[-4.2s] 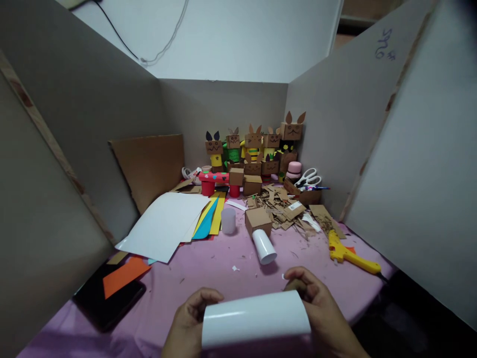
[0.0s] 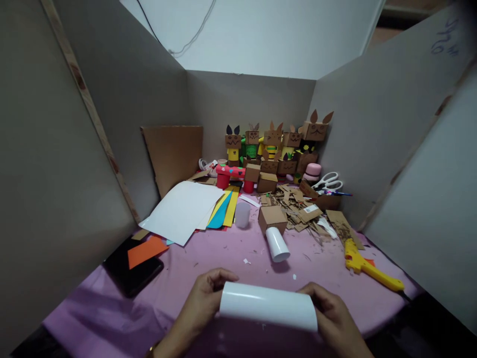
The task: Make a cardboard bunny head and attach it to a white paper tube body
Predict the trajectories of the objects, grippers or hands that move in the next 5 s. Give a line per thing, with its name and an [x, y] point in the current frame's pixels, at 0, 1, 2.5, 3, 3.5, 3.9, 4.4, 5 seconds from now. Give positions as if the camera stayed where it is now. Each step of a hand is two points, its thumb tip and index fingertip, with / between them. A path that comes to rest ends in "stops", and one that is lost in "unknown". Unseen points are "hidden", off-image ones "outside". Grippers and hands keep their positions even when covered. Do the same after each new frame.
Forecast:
glossy white paper sheet: [268, 306] [259, 291] [263, 316] [261, 314] [257, 300] [263, 296] [265, 286] [268, 290]
left hand: [239, 295]/[238, 286] [233, 280]/[230, 274] unknown
right hand: [297, 305]/[298, 307] [281, 296]/[281, 287] [293, 276]/[277, 296] [290, 302]/[282, 278] [287, 324]/[277, 331] [280, 302]/[273, 298] [274, 302]/[272, 290] [294, 280]/[287, 276]

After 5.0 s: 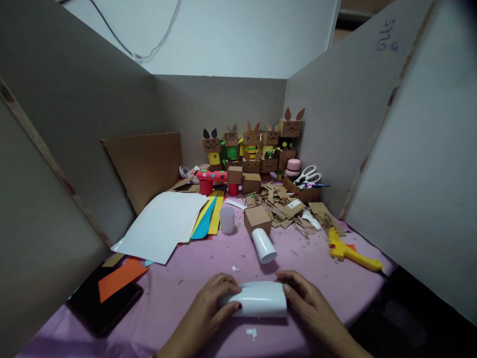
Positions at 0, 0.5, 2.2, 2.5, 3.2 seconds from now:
glossy white paper sheet: [258, 299] [258, 305] [276, 332] [270, 334] [265, 324]
right hand: [282, 283]/[276, 279] [287, 300]/[276, 303] [297, 302]/[297, 308] [305, 316]/[302, 322] [297, 308]/[302, 315]

